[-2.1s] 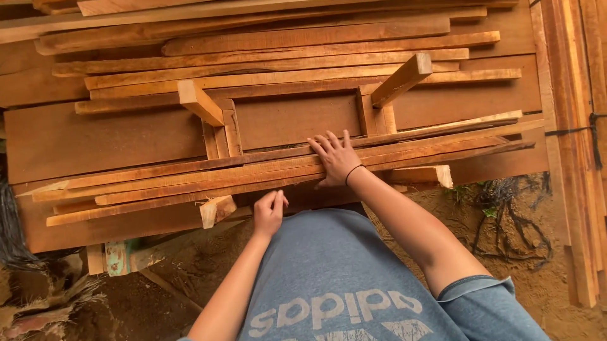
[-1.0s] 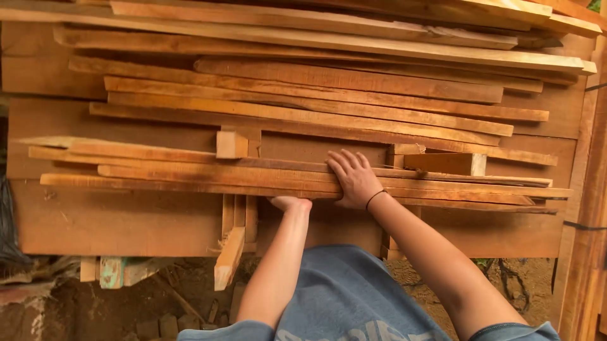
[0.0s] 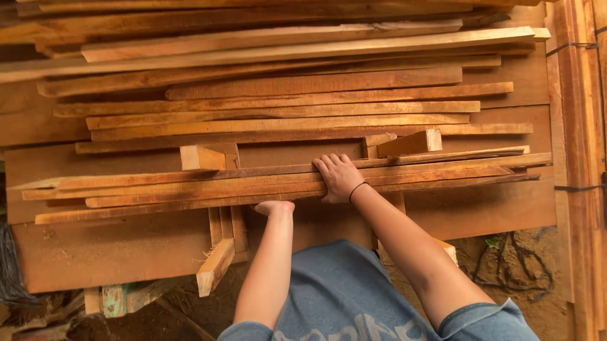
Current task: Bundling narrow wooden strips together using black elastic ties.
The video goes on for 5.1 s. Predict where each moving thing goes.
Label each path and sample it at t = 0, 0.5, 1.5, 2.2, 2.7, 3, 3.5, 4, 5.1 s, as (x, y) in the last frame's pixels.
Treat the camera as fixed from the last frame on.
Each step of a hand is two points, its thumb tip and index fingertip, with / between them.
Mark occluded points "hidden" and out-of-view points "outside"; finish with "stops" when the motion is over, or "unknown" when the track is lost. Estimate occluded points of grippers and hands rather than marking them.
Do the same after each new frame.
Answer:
bundle of narrow wooden strips: (289, 183) (286, 185) (300, 178) (316, 175) (325, 175) (324, 175) (287, 188) stops
left hand: (250, 204)/(259, 197) (267, 192)/(277, 188) (289, 183)/(294, 182) (298, 169)/(293, 160) (301, 163)/(294, 156) (299, 169)/(288, 161) (134, 220)/(139, 211) (44, 272)/(50, 267) (17, 265)/(16, 265)
right hand: (327, 204)/(316, 160) (325, 203)/(315, 160) (326, 197)/(316, 156) (328, 199)/(317, 157) (331, 195)/(319, 154) (329, 198)/(316, 156) (219, 196)/(219, 185) (55, 260)/(60, 248) (45, 249)/(53, 240)

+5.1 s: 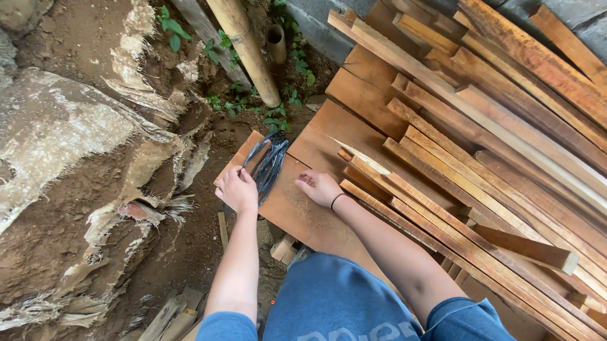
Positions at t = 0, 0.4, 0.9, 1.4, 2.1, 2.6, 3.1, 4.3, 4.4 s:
black elastic tie: (254, 153) (293, 170) (417, 221) (450, 251) (433, 247) (439, 263) (423, 278) (461, 242) (463, 241)
left hand: (244, 170)/(242, 169) (287, 184)/(286, 180) (381, 258)/(386, 258) (407, 268)/(411, 270) (394, 214)/(390, 215) (389, 220)/(385, 225) (390, 235)/(392, 238) (441, 242)/(441, 243) (440, 240)/(439, 242)
right hand: (298, 183)/(299, 178) (300, 171)/(301, 165) (421, 184)/(418, 166) (452, 193)/(447, 188) (436, 206)/(437, 207) (444, 214)/(446, 212) (438, 260)/(458, 227) (463, 262)/(459, 248) (466, 265)/(459, 255)

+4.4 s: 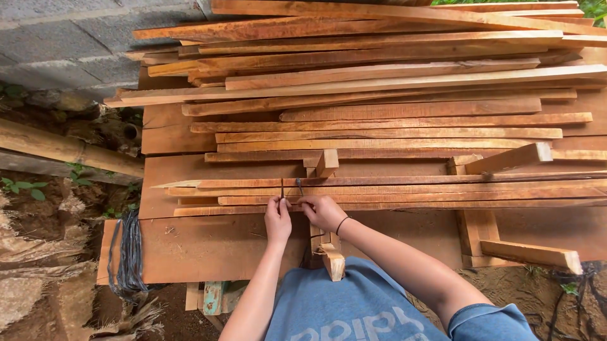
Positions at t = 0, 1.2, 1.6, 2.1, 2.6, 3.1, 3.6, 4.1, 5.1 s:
black elastic tie: (298, 188) (278, 162) (283, 180) (284, 181) (285, 189) stops
left hand: (283, 199)/(286, 200) (285, 188)/(293, 189) (283, 163)/(287, 166) (281, 183)/(283, 185) (283, 181)/(284, 182) (281, 174)/(283, 177) (281, 174)/(282, 177) (277, 171)/(279, 173) (272, 172)/(277, 174)
right hand: (305, 206)/(299, 201) (280, 166)/(278, 168) (283, 189)/(282, 187) (282, 166)/(287, 178) (288, 175)/(285, 178) (284, 173)/(282, 174) (287, 171)/(291, 180) (291, 178)/(294, 149) (288, 178)/(282, 174)

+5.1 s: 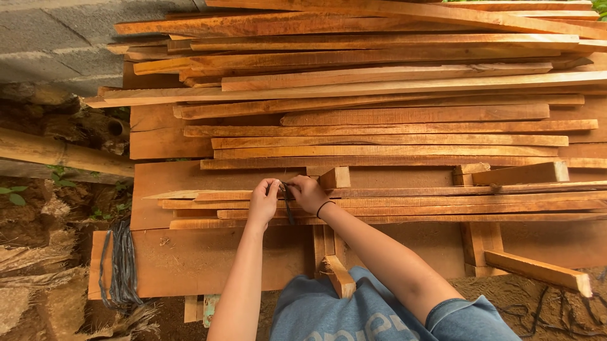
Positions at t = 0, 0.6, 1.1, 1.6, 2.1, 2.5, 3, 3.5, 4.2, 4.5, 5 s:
left hand: (277, 182)/(282, 183) (279, 206)/(283, 205) (285, 179)/(286, 180) (285, 165)/(287, 165) (283, 164)/(289, 164) (299, 197)/(287, 181) (291, 192)/(288, 190) (283, 188)/(284, 190) (290, 196)/(292, 197) (286, 187)/(291, 188) (285, 187)/(287, 187)
right hand: (292, 187)/(286, 182) (298, 162)/(292, 163) (291, 183)/(287, 183) (286, 189)/(289, 193) (287, 183)/(289, 192) (285, 175)/(288, 190) (286, 174)/(291, 187) (289, 174)/(286, 175) (284, 158)/(280, 164) (272, 179)/(269, 182) (301, 218)/(302, 212)

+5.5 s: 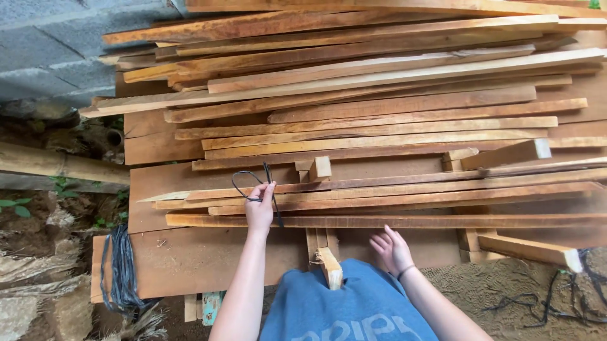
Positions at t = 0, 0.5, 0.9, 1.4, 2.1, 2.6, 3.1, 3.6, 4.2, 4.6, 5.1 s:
left hand: (272, 186)/(274, 186) (275, 184)/(276, 184) (276, 185)/(276, 185) (275, 184)/(276, 185) (272, 190)/(273, 192) (281, 191)/(282, 192) (276, 187)/(277, 187) (273, 184)/(271, 187) (193, 202)/(197, 207) (263, 191)/(267, 178) (277, 187)/(276, 187)
right hand: (387, 227)/(388, 231) (386, 210)/(387, 219) (385, 201)/(388, 211) (388, 206)/(384, 214) (276, 189)/(274, 193) (276, 179)/(271, 183) (279, 190)/(274, 184) (276, 190)/(274, 192) (276, 189)/(274, 190) (276, 188)/(274, 191) (280, 182)/(276, 183)

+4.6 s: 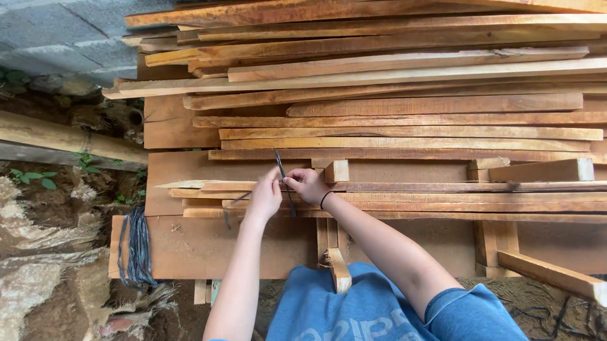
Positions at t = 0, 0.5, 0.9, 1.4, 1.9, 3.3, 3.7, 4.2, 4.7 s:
black elastic tie: (285, 185) (290, 183) (290, 184) (293, 188) (291, 192) (295, 191) (294, 188) (298, 189) (300, 189)
left hand: (274, 183)/(279, 170) (289, 180)/(288, 179) (287, 179)/(289, 179) (289, 182)/(290, 182) (284, 180)/(286, 180) (283, 190)/(294, 194) (285, 187)/(286, 197) (293, 195)/(296, 201) (296, 189)/(300, 204)
right hand: (288, 181)/(285, 184) (292, 174)/(288, 176) (292, 178)/(289, 173) (298, 184)/(297, 188) (293, 189)/(291, 188) (291, 158)/(292, 163) (294, 152)/(290, 163) (291, 160)/(294, 167) (294, 155)/(292, 165)

